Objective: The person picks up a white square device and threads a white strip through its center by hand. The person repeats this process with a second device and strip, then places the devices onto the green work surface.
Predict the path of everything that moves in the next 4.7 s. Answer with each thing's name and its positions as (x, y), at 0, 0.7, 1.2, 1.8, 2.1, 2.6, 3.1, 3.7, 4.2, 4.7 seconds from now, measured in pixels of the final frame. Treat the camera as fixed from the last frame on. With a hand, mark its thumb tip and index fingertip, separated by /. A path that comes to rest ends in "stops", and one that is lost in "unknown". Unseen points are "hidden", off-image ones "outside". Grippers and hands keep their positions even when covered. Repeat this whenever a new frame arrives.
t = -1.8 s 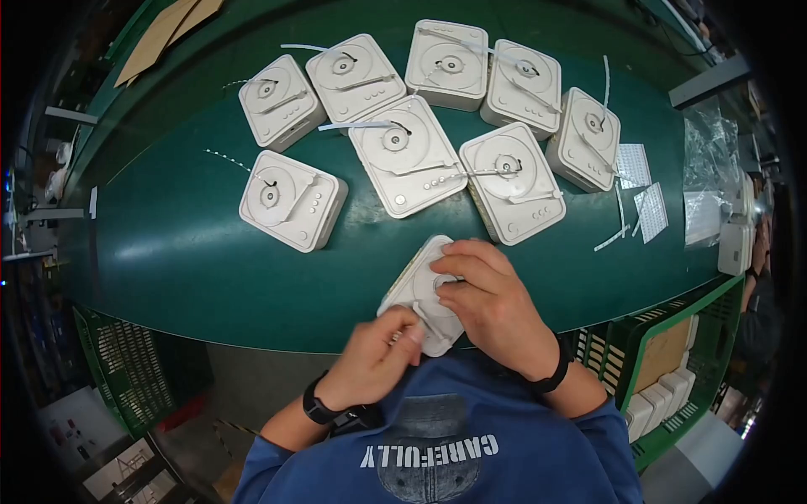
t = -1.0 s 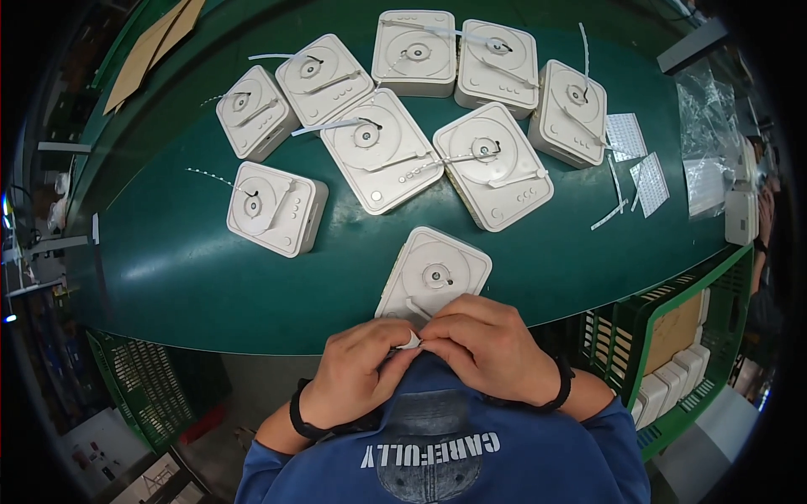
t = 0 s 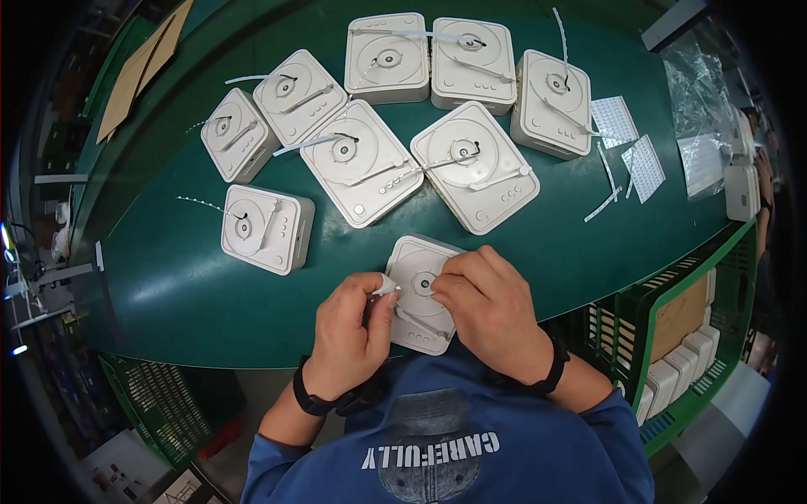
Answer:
thin white strip: (396, 291) (400, 310) (416, 297) (411, 290) (407, 289) (405, 293) (397, 300) (416, 295) (387, 305) (403, 299)
left hand: (390, 297)/(384, 287) (396, 319)/(390, 306) (412, 302)/(406, 291) (412, 298)/(398, 286) (402, 298)/(391, 288) (406, 301)/(395, 290) (410, 301)/(396, 292) (410, 301)/(405, 294) (395, 309)/(385, 296) (401, 307)/(395, 293)
right hand: (438, 296)/(439, 286) (429, 300)/(426, 293) (431, 300)/(433, 292) (431, 297)/(432, 287) (433, 292)/(430, 283) (432, 301)/(432, 294) (433, 304)/(434, 299) (431, 297)/(431, 288) (439, 296)/(430, 285) (436, 302)/(422, 288)

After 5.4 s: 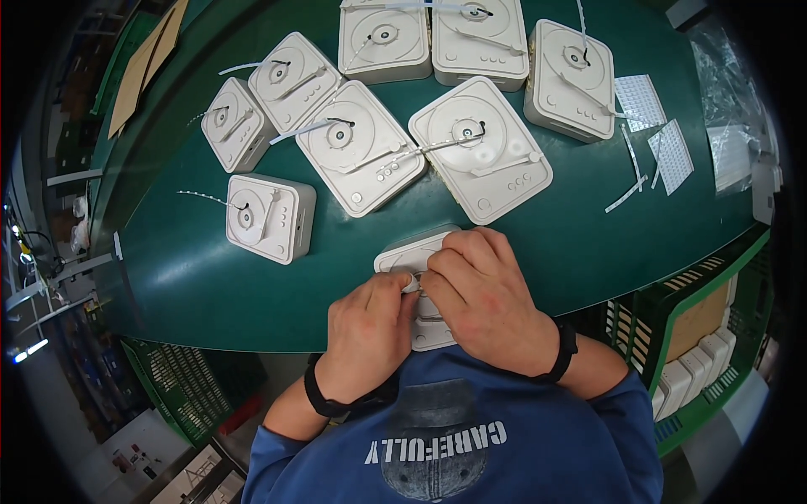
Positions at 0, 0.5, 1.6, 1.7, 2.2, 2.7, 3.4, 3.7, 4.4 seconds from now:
left hand: (411, 296)/(407, 280) (413, 298)/(405, 285) (417, 297)/(415, 284) (415, 296)/(413, 283) (421, 293)/(411, 277) (410, 310)/(396, 304) (407, 285)/(404, 280) (403, 297)/(412, 286) (406, 290)/(413, 281)
right hand: (440, 300)/(428, 280) (440, 292)/(430, 282) (443, 295)/(435, 285) (442, 294)/(434, 284) (441, 284)/(437, 279) (445, 285)/(432, 273) (441, 287)/(437, 283) (451, 288)/(438, 283) (450, 289)/(441, 282)

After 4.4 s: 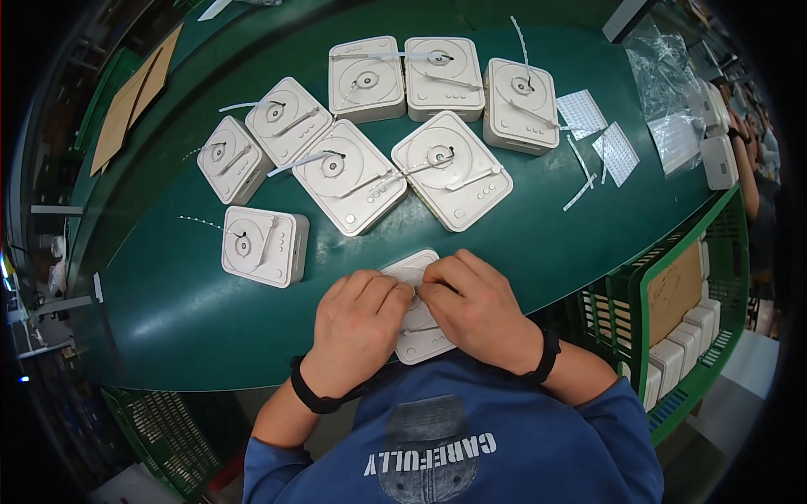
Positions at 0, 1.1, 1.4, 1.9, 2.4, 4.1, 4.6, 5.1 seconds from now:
white square device: (416, 306) (411, 294) (401, 292) stops
left hand: (397, 305)/(403, 295) (385, 298)/(392, 289) (381, 291)/(385, 280) (383, 290)/(383, 280) (382, 296)/(380, 285) (381, 289)/(383, 276) (376, 292)/(376, 282) (380, 293)/(377, 283)
right hand: (436, 300)/(427, 293) (452, 325)/(427, 293) (420, 293)/(404, 275) (414, 283)/(401, 274) (417, 289)/(401, 275) (419, 287)/(405, 277) (407, 281)/(399, 273) (408, 281)/(401, 275)

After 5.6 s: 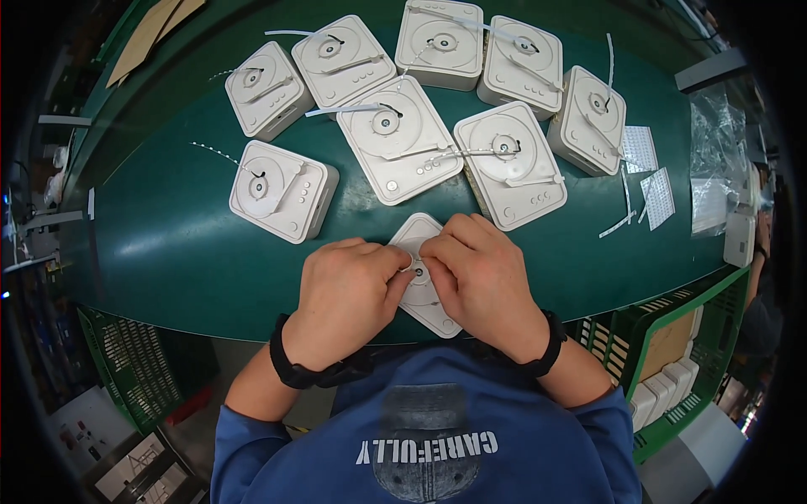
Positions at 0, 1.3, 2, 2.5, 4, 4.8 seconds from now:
thin white strip: (414, 265) (388, 297) (401, 279) (415, 259) (426, 256) (412, 250)
left hand: (406, 274)/(400, 265) (399, 266)/(396, 259) (399, 264)/(393, 250) (407, 267)/(399, 261) (426, 279)/(406, 263) (413, 280)/(396, 256)
right hand: (433, 266)/(430, 258) (426, 291)/(430, 271) (419, 325)/(414, 308) (452, 299)/(449, 287) (455, 263)/(448, 253) (436, 269)/(437, 263)

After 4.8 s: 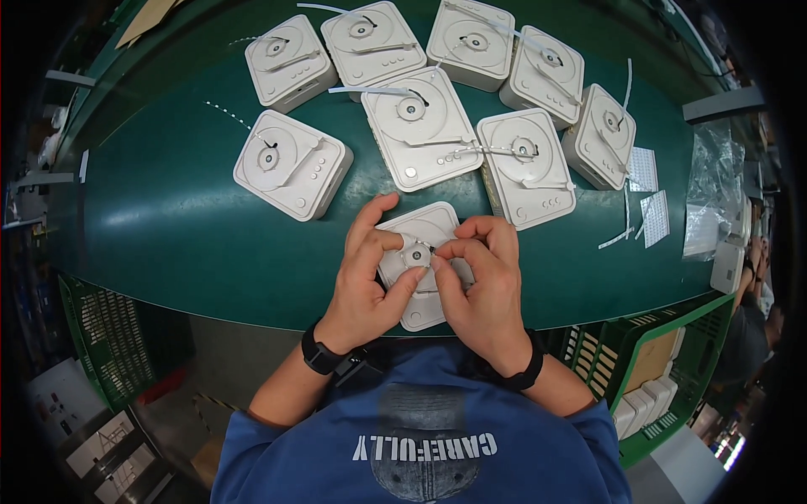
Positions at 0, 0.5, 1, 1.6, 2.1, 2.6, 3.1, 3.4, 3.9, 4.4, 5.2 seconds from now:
white square device: (422, 265) (420, 265) (420, 266) (419, 265) (419, 264) (423, 264) (420, 262) (431, 265) (629, 17) (713, 94) (713, 94)
white square device: (525, 169) (525, 169) (525, 169) (525, 169) (525, 169) (525, 169) (525, 169) (525, 169) (525, 169) (525, 169) (477, 266)
thin white strip: (482, 150) (482, 150) (482, 150) (482, 150) (482, 150) (482, 150) (482, 150) (482, 150) (482, 150) (482, 150) (451, 311)
left hand: (416, 273)/(402, 247) (425, 270)/(408, 248) (430, 270)/(412, 250) (432, 270)/(412, 251) (433, 271)/(413, 252) (429, 271)/(411, 250) (421, 271)/(408, 248) (408, 281)/(384, 225) (448, 253)/(444, 222) (444, 248)/(443, 235) (462, 259)/(464, 226)
right hand: (442, 264)/(444, 257) (444, 263)/(445, 254) (447, 261)/(448, 254) (447, 260)/(448, 254) (446, 261)/(447, 254) (445, 262)/(444, 253) (442, 269)/(443, 244) (451, 329)/(443, 263) (604, 61)/(614, 45) (567, 76)/(574, 45) (484, 301)/(489, 267)

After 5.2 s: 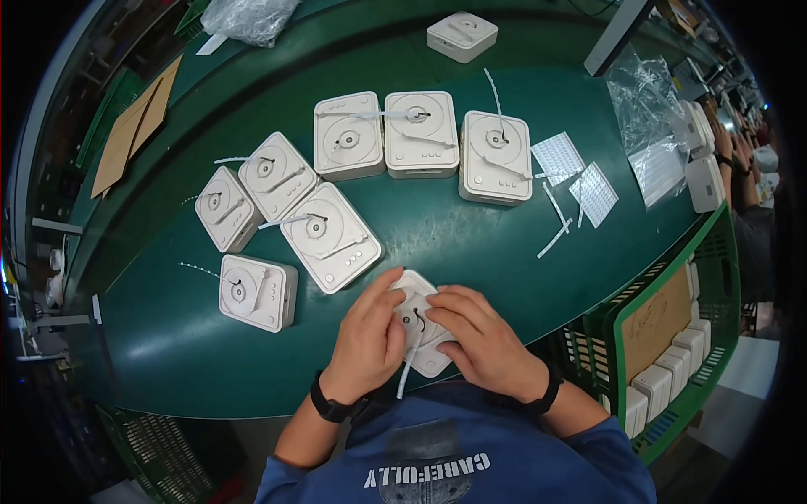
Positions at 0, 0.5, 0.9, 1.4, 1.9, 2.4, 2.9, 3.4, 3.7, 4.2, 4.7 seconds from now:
thin white strip: (407, 365) (417, 344) (405, 338) hidden hidden hidden (397, 320) (395, 331) (391, 331) (390, 365) (400, 359)
left hand: (408, 320)/(397, 294) (417, 353)/(400, 335) (404, 348)/(394, 337) (394, 334)/(392, 326) (394, 332)/(393, 323) (394, 331)/(394, 322) (391, 333)/(387, 326) (392, 337)/(386, 329) (390, 335)/(383, 329) (392, 336)/(385, 331) (389, 329)/(382, 321)
right hand: (443, 346)/(428, 320) (432, 343)/(420, 328) (429, 339)/(420, 329) (419, 330)/(413, 321) (422, 352)/(411, 316) (422, 335)/(413, 323) (412, 325)/(407, 315) (412, 321)/(410, 316) (411, 320)/(412, 316) (411, 318)/(411, 315) (409, 364)/(415, 347)

